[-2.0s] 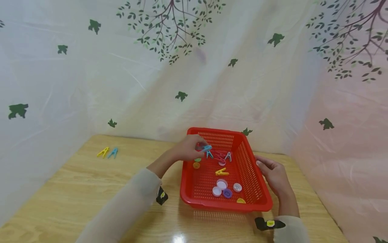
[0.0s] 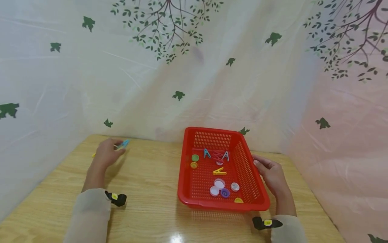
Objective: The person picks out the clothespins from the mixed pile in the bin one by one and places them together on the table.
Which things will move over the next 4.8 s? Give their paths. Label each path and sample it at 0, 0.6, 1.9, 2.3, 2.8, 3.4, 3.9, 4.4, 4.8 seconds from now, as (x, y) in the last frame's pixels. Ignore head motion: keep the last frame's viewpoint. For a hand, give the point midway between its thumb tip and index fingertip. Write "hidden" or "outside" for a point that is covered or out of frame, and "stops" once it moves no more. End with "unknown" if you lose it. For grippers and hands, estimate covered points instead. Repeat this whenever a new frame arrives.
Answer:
blue clothespin: (123, 144) (118, 149) (119, 152) stops
left hand: (125, 146) (121, 150) (122, 153) (138, 143) (166, 138) (195, 144) (207, 153) (212, 157) (215, 158)

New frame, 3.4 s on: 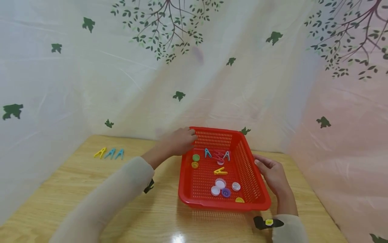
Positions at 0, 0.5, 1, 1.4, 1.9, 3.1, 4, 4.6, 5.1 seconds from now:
red clothespin: (218, 158) (218, 158) (218, 158) (218, 158) (218, 158) (218, 159) (218, 156) (217, 147) (214, 141)
left hand: (195, 144) (207, 153) (213, 157) (216, 158) (217, 160) (221, 165) (219, 161) (218, 152) (215, 143)

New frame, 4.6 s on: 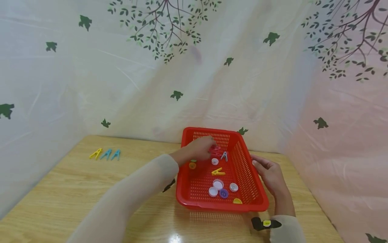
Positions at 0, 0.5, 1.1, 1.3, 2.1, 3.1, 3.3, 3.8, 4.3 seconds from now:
red clothespin: (215, 148) (212, 141) (196, 134) (189, 134) (158, 138) (141, 145) (137, 147) (132, 152) (131, 156)
left hand: (216, 152) (213, 144) (197, 135) (189, 135) (160, 139) (144, 146) (140, 147) (136, 152) (134, 158)

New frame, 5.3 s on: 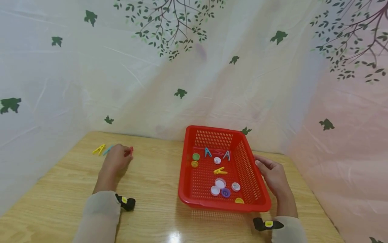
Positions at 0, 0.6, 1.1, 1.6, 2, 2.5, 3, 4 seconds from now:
left hand: (132, 154) (135, 149) (145, 141) (164, 139) (181, 144) (202, 159) (214, 171) (219, 175)

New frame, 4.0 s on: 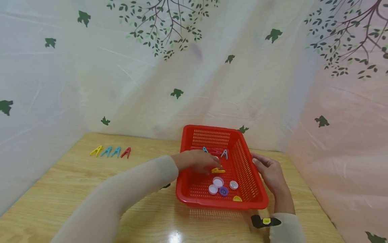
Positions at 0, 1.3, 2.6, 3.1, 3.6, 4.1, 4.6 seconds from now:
yellow clothespin: (218, 171) (213, 174) (212, 174) (214, 171) (214, 162) (209, 152) (195, 145)
left hand: (216, 174) (215, 175) (213, 178) (215, 174) (215, 165) (210, 156) (196, 147)

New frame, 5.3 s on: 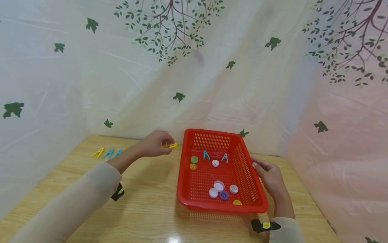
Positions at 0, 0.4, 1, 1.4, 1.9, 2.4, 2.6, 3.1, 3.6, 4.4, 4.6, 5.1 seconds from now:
yellow clothespin: (172, 146) (153, 147) (120, 154) (99, 158) (90, 166) (87, 167) (87, 168) (88, 166) (90, 164) (91, 165) (91, 165) hidden
left hand: (173, 148) (156, 149) (124, 156) (103, 160) (91, 168) (89, 169) (89, 169) (89, 168) (90, 167) (115, 146) (128, 142) (153, 133)

